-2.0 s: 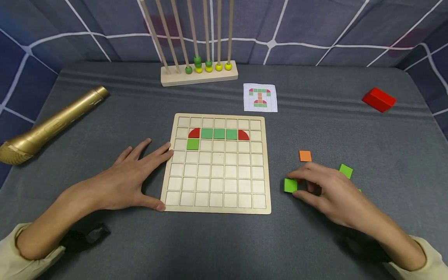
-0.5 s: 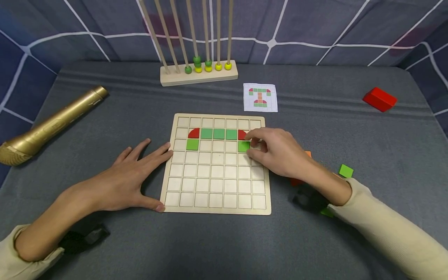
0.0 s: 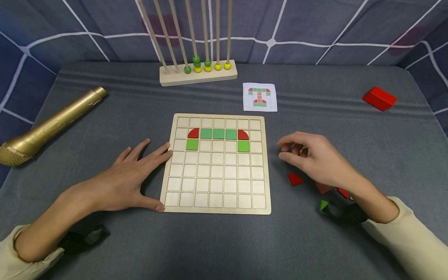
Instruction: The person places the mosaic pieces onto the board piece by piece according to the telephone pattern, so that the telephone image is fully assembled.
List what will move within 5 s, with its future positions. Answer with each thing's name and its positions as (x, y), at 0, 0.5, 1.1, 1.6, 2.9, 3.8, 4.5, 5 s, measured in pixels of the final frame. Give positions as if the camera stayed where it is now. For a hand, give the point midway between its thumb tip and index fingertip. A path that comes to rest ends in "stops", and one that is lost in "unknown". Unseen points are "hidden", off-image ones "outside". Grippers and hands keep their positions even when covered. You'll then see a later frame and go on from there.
orange square tile: (323, 188) (323, 188) (320, 183) (316, 179) (220, 144) stops
right hand: (278, 153) (312, 178) (318, 184) (315, 179) (216, 142) (228, 144) (298, 149) (310, 160)

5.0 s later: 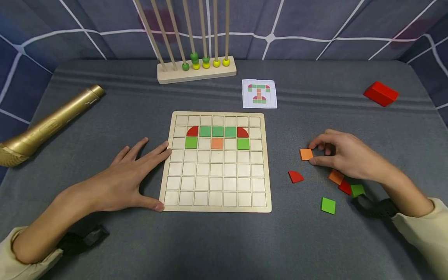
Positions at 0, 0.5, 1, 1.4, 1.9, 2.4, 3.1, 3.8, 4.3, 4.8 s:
orange square tile: (306, 154) (304, 154) (279, 149) (237, 157) (216, 156) stops
right hand: (310, 158) (308, 159) (283, 154) (240, 161) (220, 160) (221, 161) (238, 164) (324, 173) (327, 174) (329, 178)

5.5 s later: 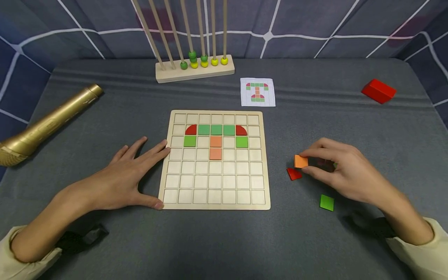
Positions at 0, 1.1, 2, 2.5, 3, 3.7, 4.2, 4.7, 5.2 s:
orange square tile: (301, 161) (216, 166) stops
red quarter-circle tile: (294, 174) (294, 174) (294, 174) (294, 174) (294, 174) (292, 173) (290, 173) (275, 166) (211, 167)
right hand: (301, 168) (216, 168) (222, 174) (269, 165) (313, 173) (287, 178) (289, 176) (275, 170) (213, 169)

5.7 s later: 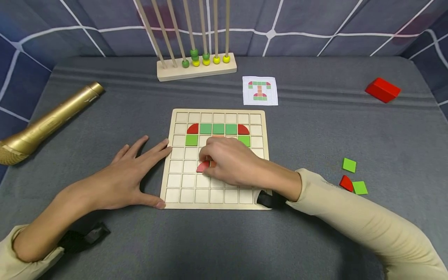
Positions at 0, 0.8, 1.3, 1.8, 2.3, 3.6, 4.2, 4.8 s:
red quarter-circle tile: (346, 183) (346, 183) (346, 182) (345, 181) (339, 179) (322, 183) (312, 174) (242, 164)
right hand: (203, 170) (231, 166) (299, 168) (345, 183) (341, 183) (318, 186) (309, 181) (239, 169)

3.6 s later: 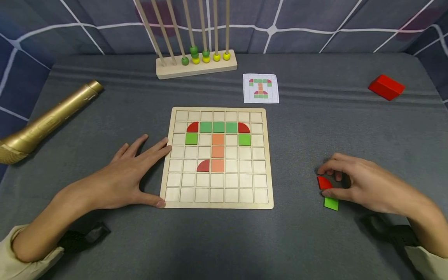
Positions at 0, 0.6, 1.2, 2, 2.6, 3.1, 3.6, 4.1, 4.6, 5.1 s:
red quarter-circle tile: (324, 183) (314, 173) (242, 164) (230, 166) stops
green square tile: (331, 203) (331, 203) (331, 203) (331, 203) (331, 203) (330, 200) (328, 190) (325, 186) (313, 181) (261, 176)
right hand: (320, 186) (311, 180) (240, 168) (228, 171) (262, 167) (322, 186) (327, 196) (329, 194) (316, 188) (263, 181)

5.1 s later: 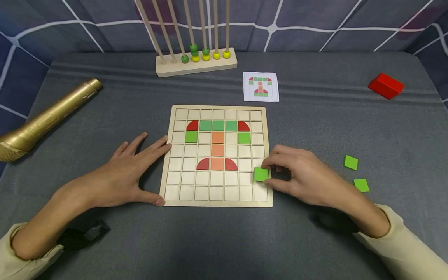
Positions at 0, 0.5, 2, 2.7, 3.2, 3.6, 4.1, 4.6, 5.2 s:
green square tile: (261, 174) (220, 176) (202, 178) stops
green square tile: (351, 163) (351, 163) (351, 163) (350, 163) (350, 163) (348, 163) (335, 159) (272, 163) (217, 178)
right hand: (263, 179) (221, 182) (208, 180) (329, 162) (358, 166) (356, 167) (339, 164) (275, 166) (221, 182)

